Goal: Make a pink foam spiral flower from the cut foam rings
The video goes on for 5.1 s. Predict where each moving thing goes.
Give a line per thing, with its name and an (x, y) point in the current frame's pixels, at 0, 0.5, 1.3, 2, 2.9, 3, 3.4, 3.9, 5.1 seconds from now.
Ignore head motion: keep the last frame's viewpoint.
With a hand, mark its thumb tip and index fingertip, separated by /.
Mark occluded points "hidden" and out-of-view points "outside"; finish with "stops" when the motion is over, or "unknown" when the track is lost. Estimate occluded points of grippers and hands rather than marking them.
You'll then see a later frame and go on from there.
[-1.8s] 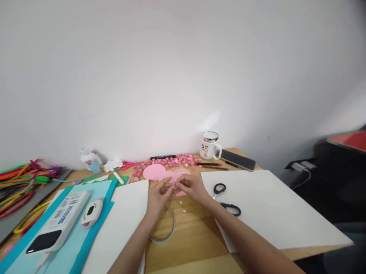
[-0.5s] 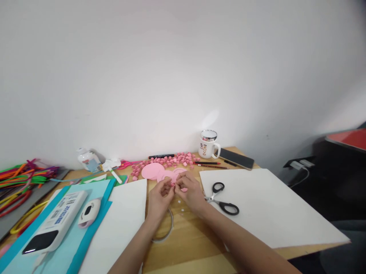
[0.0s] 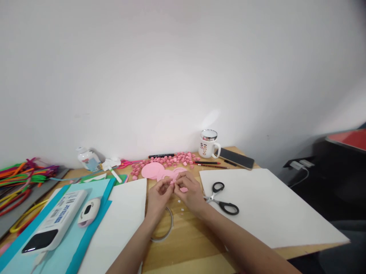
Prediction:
small rolled pink flower: (172, 183) (172, 182) (160, 178) (161, 180) (164, 180) (164, 180) (165, 180) (165, 180) (168, 182)
white tape roll: (160, 224) (160, 224) (159, 217) (158, 211) (161, 211) (161, 211) (161, 211) (161, 211) (161, 215)
black-handled scissors: (218, 199) (218, 199) (218, 199) (218, 199) (216, 201) (215, 198) (203, 199) (180, 220) (180, 226)
left hand: (175, 185)/(174, 181) (174, 185)/(173, 178) (162, 180)/(161, 174) (163, 180)/(162, 177) (165, 182)/(164, 177) (165, 182)/(165, 177) (166, 182)/(165, 177) (165, 182)/(164, 177) (171, 184)/(170, 179)

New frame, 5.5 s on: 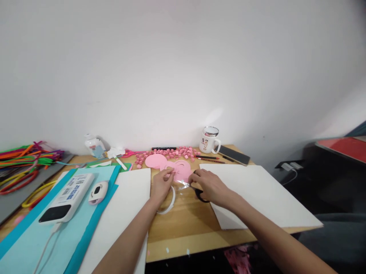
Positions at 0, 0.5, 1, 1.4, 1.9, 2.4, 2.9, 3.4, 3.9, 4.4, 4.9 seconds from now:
black-handled scissors: (194, 190) (212, 190) (214, 186) stops
right hand: (202, 193)/(191, 184) (209, 180)/(205, 182) (203, 182)/(202, 184) (204, 180)/(203, 182) (182, 173)/(183, 178) (180, 171)/(181, 174) (176, 169)/(177, 172) (182, 167)/(179, 171) (180, 168)/(181, 172) (182, 167)/(185, 170) (178, 170)/(178, 172)

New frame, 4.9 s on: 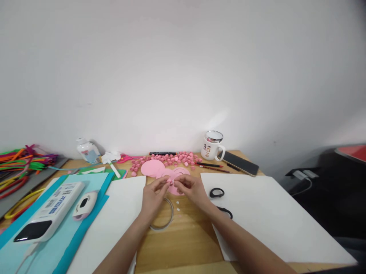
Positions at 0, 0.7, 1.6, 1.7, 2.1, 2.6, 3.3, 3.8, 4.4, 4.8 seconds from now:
left hand: (170, 183)/(170, 179) (170, 187)/(174, 183) (170, 186)/(174, 181) (170, 186)/(173, 181) (170, 184)/(172, 180) (167, 180)/(167, 176) (174, 187)/(176, 183) stops

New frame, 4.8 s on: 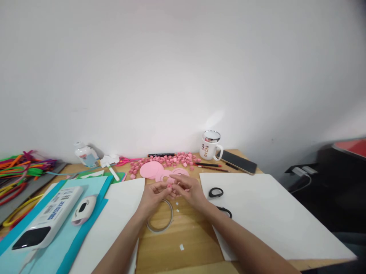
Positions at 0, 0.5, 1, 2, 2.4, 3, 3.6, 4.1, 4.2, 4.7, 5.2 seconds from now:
small rolled pink flower: (170, 185) (169, 185) (170, 184) (171, 184) (170, 183) (170, 183) (182, 173) (180, 165) hidden hidden hidden
pink spiral-cut foam disc: (164, 175) (164, 175) (164, 175) (164, 175) (164, 175) (164, 175) (164, 175) (164, 175) (164, 175) (165, 180) (169, 168)
left hand: (174, 189)/(176, 187) (174, 187)/(174, 184) (174, 187)/(173, 182) (174, 188)/(173, 184) (173, 186)/(173, 183) (172, 183)/(175, 189) (168, 188)/(171, 183) (156, 186)/(160, 182) (156, 187)/(160, 182) (161, 186)/(162, 181) (161, 180)/(163, 174)
right hand: (173, 187)/(170, 181) (173, 189)/(169, 186) (174, 186)/(169, 183) (172, 187)/(171, 185) (173, 186)/(172, 184) (174, 188)/(172, 188) (182, 176)/(182, 176) (181, 166)/(180, 168) (180, 167)/(179, 167) (170, 187)/(167, 180) (177, 174)/(175, 171)

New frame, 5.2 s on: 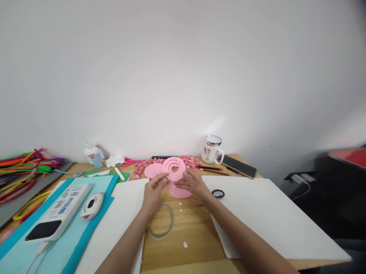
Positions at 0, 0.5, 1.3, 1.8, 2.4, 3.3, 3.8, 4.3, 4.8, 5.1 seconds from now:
pink spiral-cut foam disc: (174, 168) (178, 177) (175, 183) (174, 191) (172, 192) (175, 195) (174, 195) (182, 204) stops
left hand: (167, 179)/(168, 174) (175, 186)/(169, 170) (175, 183)/(176, 180) (172, 182)/(173, 180) (172, 181)/(172, 180) (176, 184)/(176, 185) stops
right hand: (182, 174)/(179, 172) (181, 180)/(180, 175) (182, 181)/(179, 176) (179, 187)/(179, 181) (180, 182)/(179, 183) (178, 185)/(179, 188) (179, 185)/(175, 184) (179, 186)/(176, 185) (179, 184)/(175, 184) (179, 185)/(174, 182)

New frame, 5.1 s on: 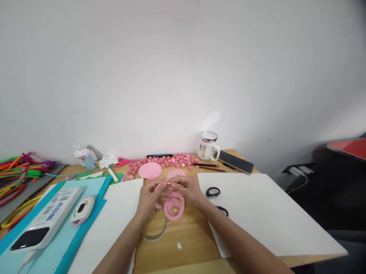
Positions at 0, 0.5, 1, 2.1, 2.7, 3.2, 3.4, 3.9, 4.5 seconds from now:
left hand: (167, 184)/(169, 182) (169, 184)/(170, 184) (169, 184)/(169, 184) (169, 184)/(169, 186) (170, 186)/(170, 188) (170, 187)/(173, 192) (171, 187)/(173, 192) (176, 194)/(180, 191) (178, 196)/(180, 198)
right hand: (172, 185)/(167, 183) (172, 186)/(170, 186) (172, 187)/(172, 179) (173, 186)/(173, 177) (172, 187)/(174, 178) (172, 190)/(173, 181) (172, 189)/(173, 182) (171, 194)/(171, 183) (170, 204)/(166, 182)

